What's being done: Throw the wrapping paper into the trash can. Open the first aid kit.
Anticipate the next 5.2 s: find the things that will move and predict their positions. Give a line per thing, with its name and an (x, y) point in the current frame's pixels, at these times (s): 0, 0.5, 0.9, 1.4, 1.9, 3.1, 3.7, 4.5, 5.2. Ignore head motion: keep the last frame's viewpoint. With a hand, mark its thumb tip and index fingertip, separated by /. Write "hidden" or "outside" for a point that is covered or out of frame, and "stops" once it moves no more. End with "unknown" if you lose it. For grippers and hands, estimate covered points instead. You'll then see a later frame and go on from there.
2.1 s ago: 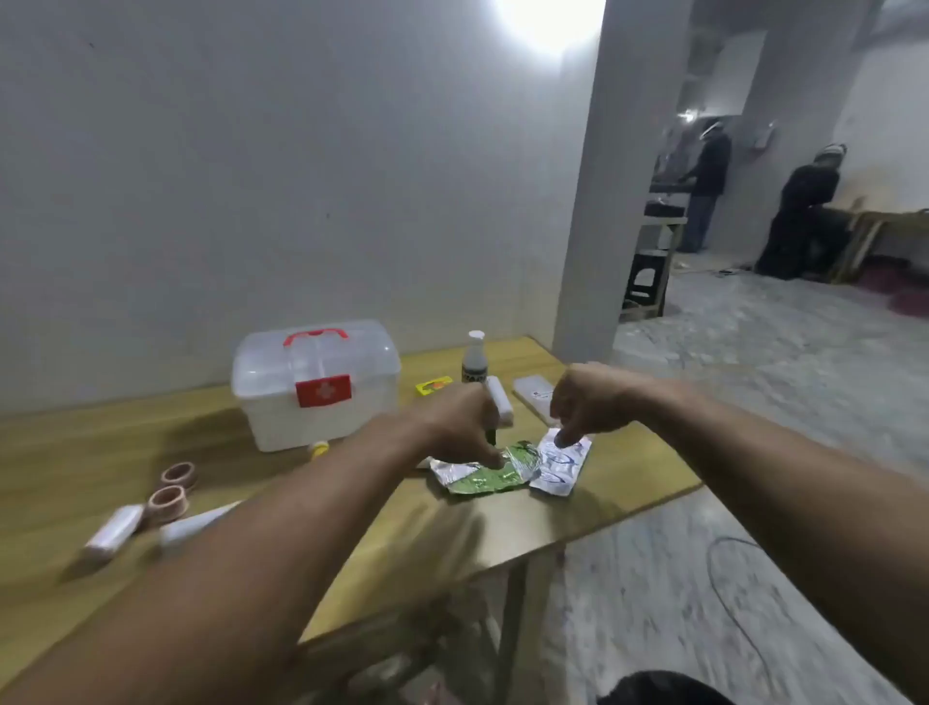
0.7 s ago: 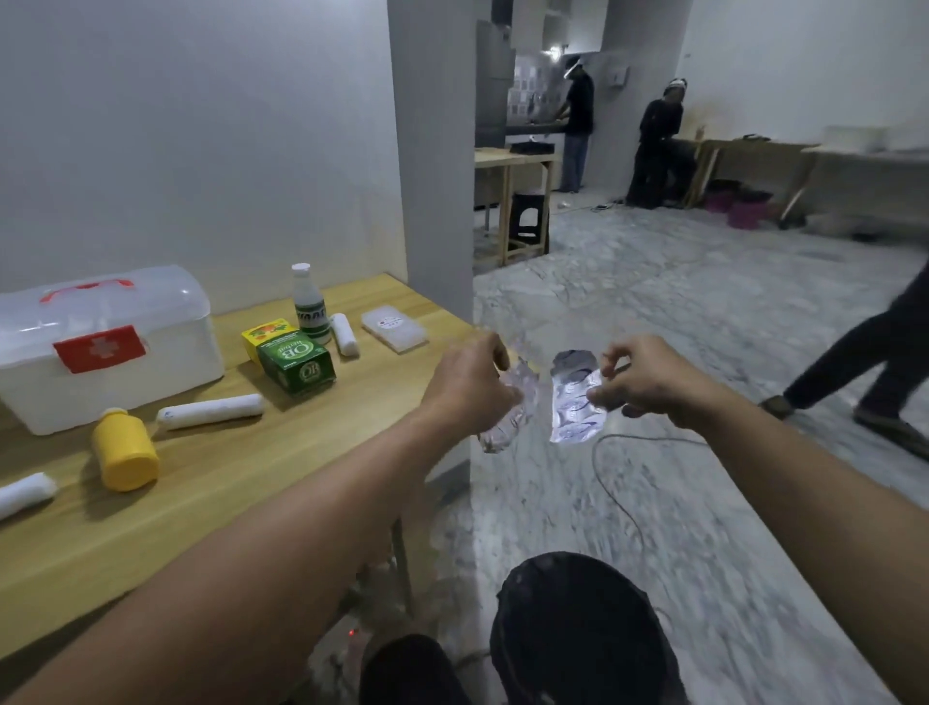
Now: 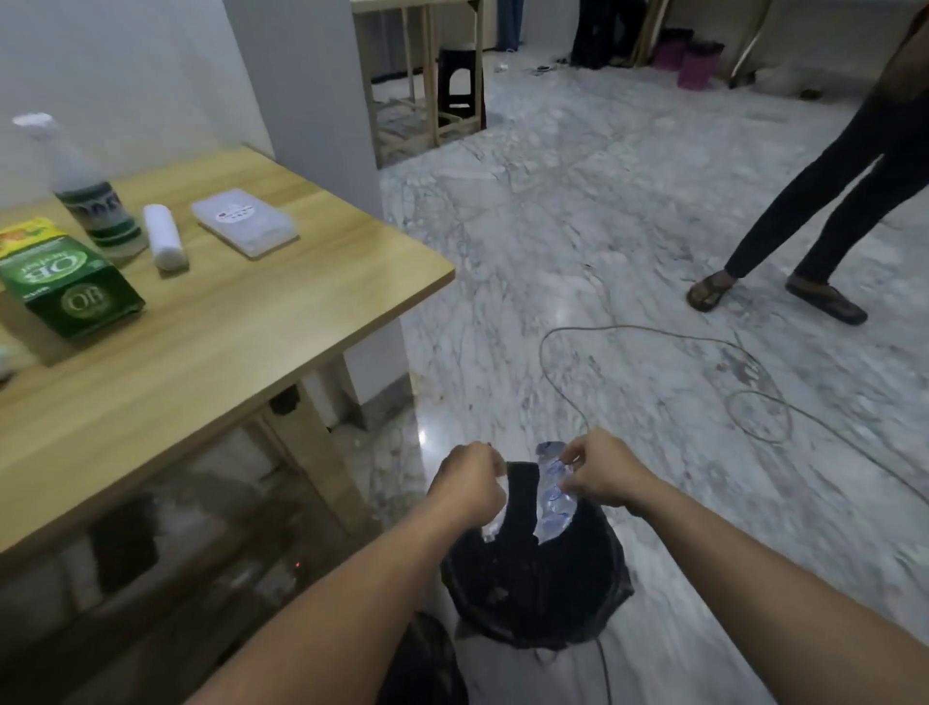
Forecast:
green and silver wrapper: (495, 516) (507, 556) (497, 622) hidden hidden hidden hidden hidden hidden
green and yellow medicine box: (58, 276) (58, 276) (58, 276) (58, 276) (58, 276) (58, 276) (58, 276) (58, 276) (13, 271)
left hand: (486, 484)/(501, 467) (510, 494)/(508, 477) (484, 389)/(459, 382) outside outside outside outside outside outside
right hand: (571, 485)/(565, 475) (555, 480)/(559, 463) (508, 350)/(509, 323) (75, 249)/(82, 204) outside outside outside outside outside/(40, 254)

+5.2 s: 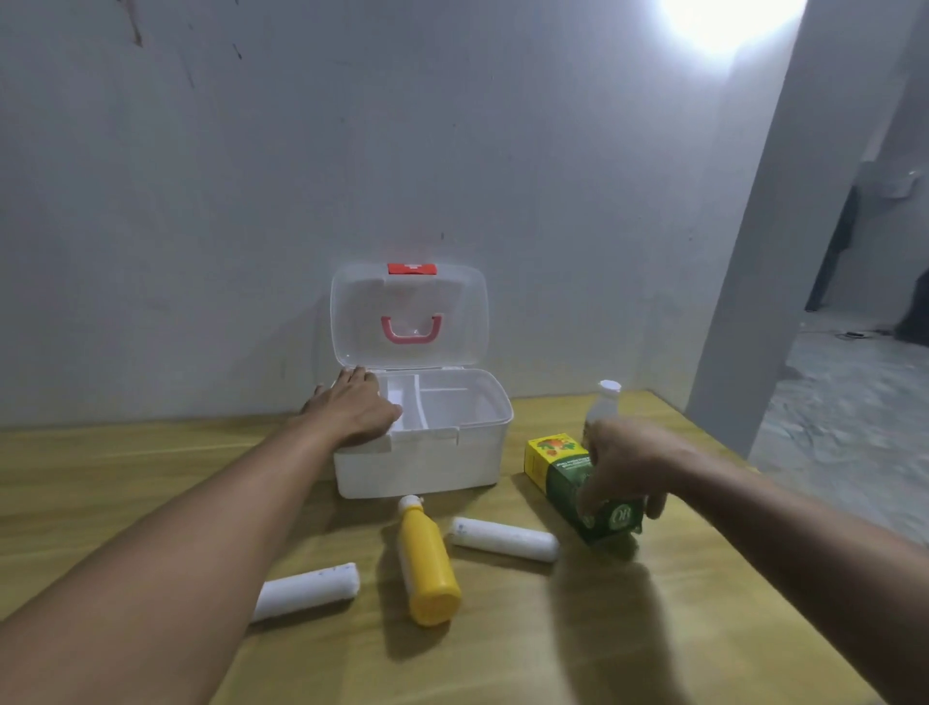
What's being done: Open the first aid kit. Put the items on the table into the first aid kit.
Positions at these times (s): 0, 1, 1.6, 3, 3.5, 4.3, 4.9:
green and yellow medicine box: (581, 486) (437, 420) (430, 414) (430, 414) hidden hidden hidden
white bottle with green label: (604, 408) (604, 408) (600, 434) (442, 407) stops
flat clear plastic case: (697, 479) (697, 479) (697, 479) (697, 479) (677, 447) (446, 405) (443, 408)
left hand: (392, 404)/(370, 367) (384, 406)/(369, 364) (416, 382)/(398, 359) (406, 389)/(413, 370) stops
right hand: (587, 522)/(605, 483) (438, 431)/(429, 415) (595, 411)/(590, 385) (561, 388)/(568, 379) (667, 470)/(677, 440) (458, 408)/(449, 379) (453, 418)/(446, 401)

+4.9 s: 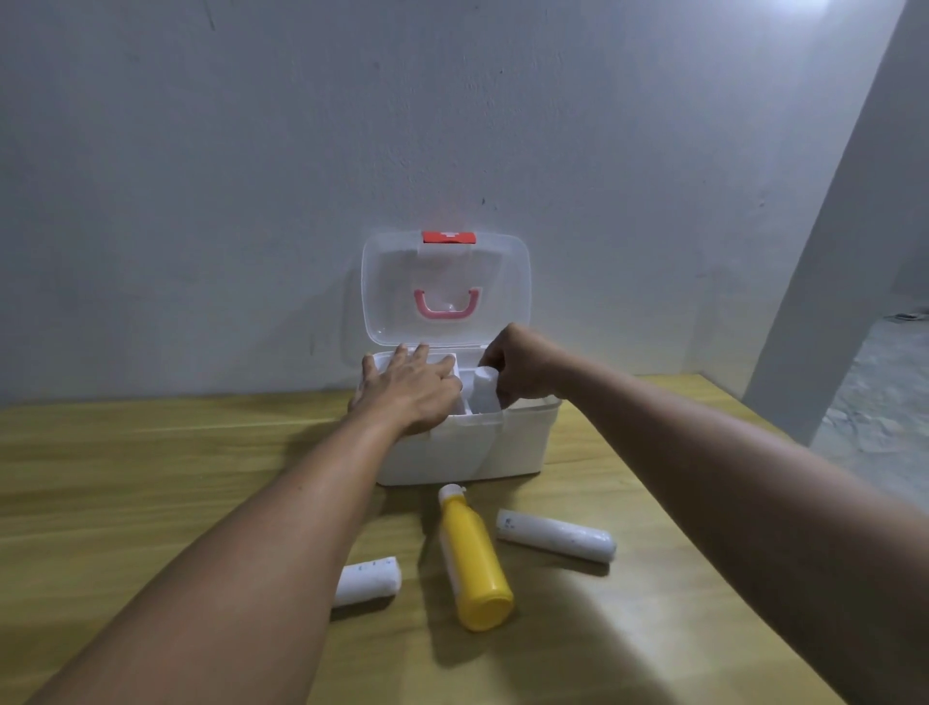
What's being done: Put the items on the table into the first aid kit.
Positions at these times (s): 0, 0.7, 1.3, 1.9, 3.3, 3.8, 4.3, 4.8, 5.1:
yellow bottle: (473, 561) (476, 566) (557, 321) (522, 389) (525, 382) (525, 382) hidden hidden hidden
white bandage roll: (556, 535) (556, 535) (556, 535) (556, 535) (556, 329) hidden hidden hidden hidden
white bandage roll: (363, 581) (363, 581) (363, 581) (363, 581) (363, 581) (363, 581) (363, 581) (346, 601) (335, 595)
left hand: (450, 372)/(451, 348) (448, 370)/(449, 349) (444, 371)/(450, 348) (448, 371)/(451, 347) (447, 371)/(449, 348) (449, 370)/(450, 348) (381, 330)/(389, 319) (369, 615)/(368, 579) (337, 614)/(342, 572)
right hand: (494, 401)/(486, 382) (437, 526)/(479, 503) (531, 297)/(548, 258) (518, 384)/(514, 344) (540, 305)/(557, 261) (512, 397)/(513, 384) (485, 411)/(492, 353) (477, 418)/(490, 355) (477, 422)/(491, 356)

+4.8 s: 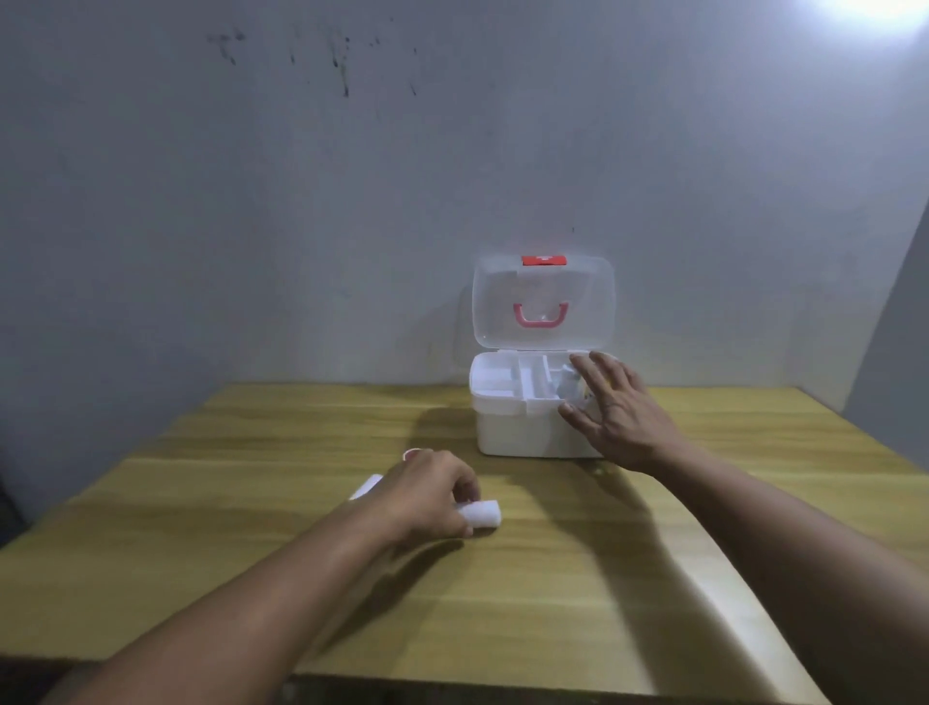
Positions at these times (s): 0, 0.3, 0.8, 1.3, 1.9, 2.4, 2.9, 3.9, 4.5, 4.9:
white bandage roll: (464, 516) (456, 515) (439, 523) (439, 523) (439, 523) (439, 523) (439, 523) (439, 523) (489, 358) (537, 349)
small white bandage roll: (366, 487) (366, 487) (369, 477) (371, 469) hidden hidden hidden hidden hidden hidden
red and white tape roll: hidden hidden (407, 482) (407, 482) (458, 392) (511, 387) stops
red and white tape roll: (414, 454) (414, 454) (414, 454) (414, 454) (470, 406) (509, 373) (492, 387) stops
left hand: (481, 527)/(478, 509) (457, 527)/(459, 503) (430, 530)/(407, 487) (400, 461)/(387, 442) (463, 395)/(456, 402) (506, 387)/(520, 366) (493, 391)/(492, 378) (446, 493)/(428, 509) (465, 373)/(473, 362) (515, 360)/(520, 351)

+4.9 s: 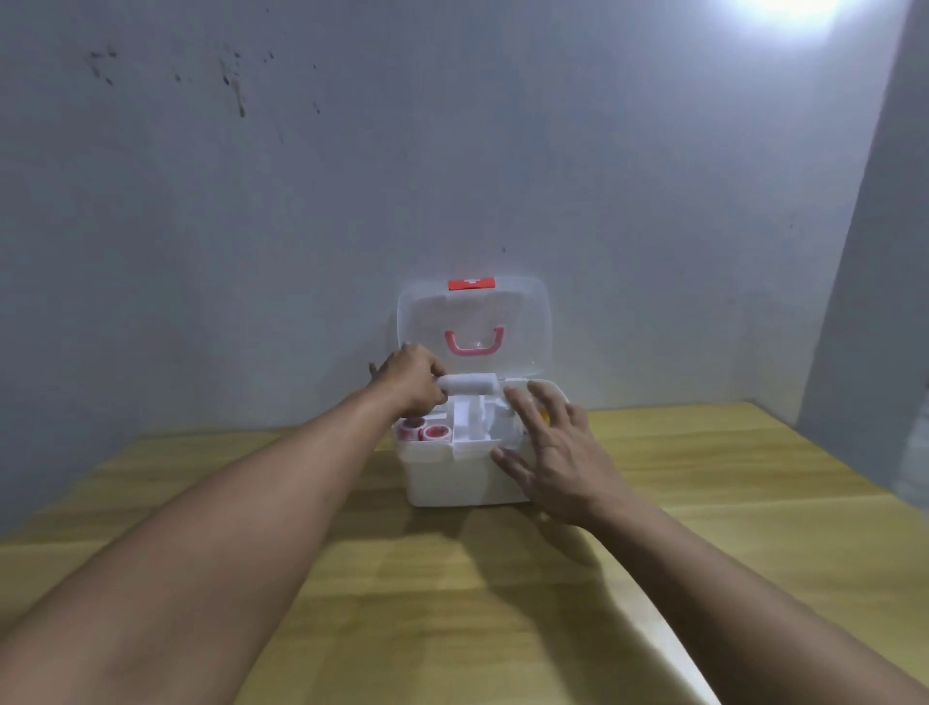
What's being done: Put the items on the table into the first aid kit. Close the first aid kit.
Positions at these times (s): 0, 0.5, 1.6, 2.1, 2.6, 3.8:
white bandage roll: (464, 384) (470, 413) hidden hidden hidden hidden
left hand: (444, 396)/(451, 385) (434, 400)/(453, 342) (434, 373)/(428, 329) (475, 435)/(462, 389) (474, 446)/(452, 405) (466, 419)/(447, 369)
right hand: (490, 446)/(507, 384) (493, 445)/(508, 384) (509, 377)/(497, 330) (516, 431)/(515, 370) (501, 453)/(514, 392) (494, 423)/(503, 375)

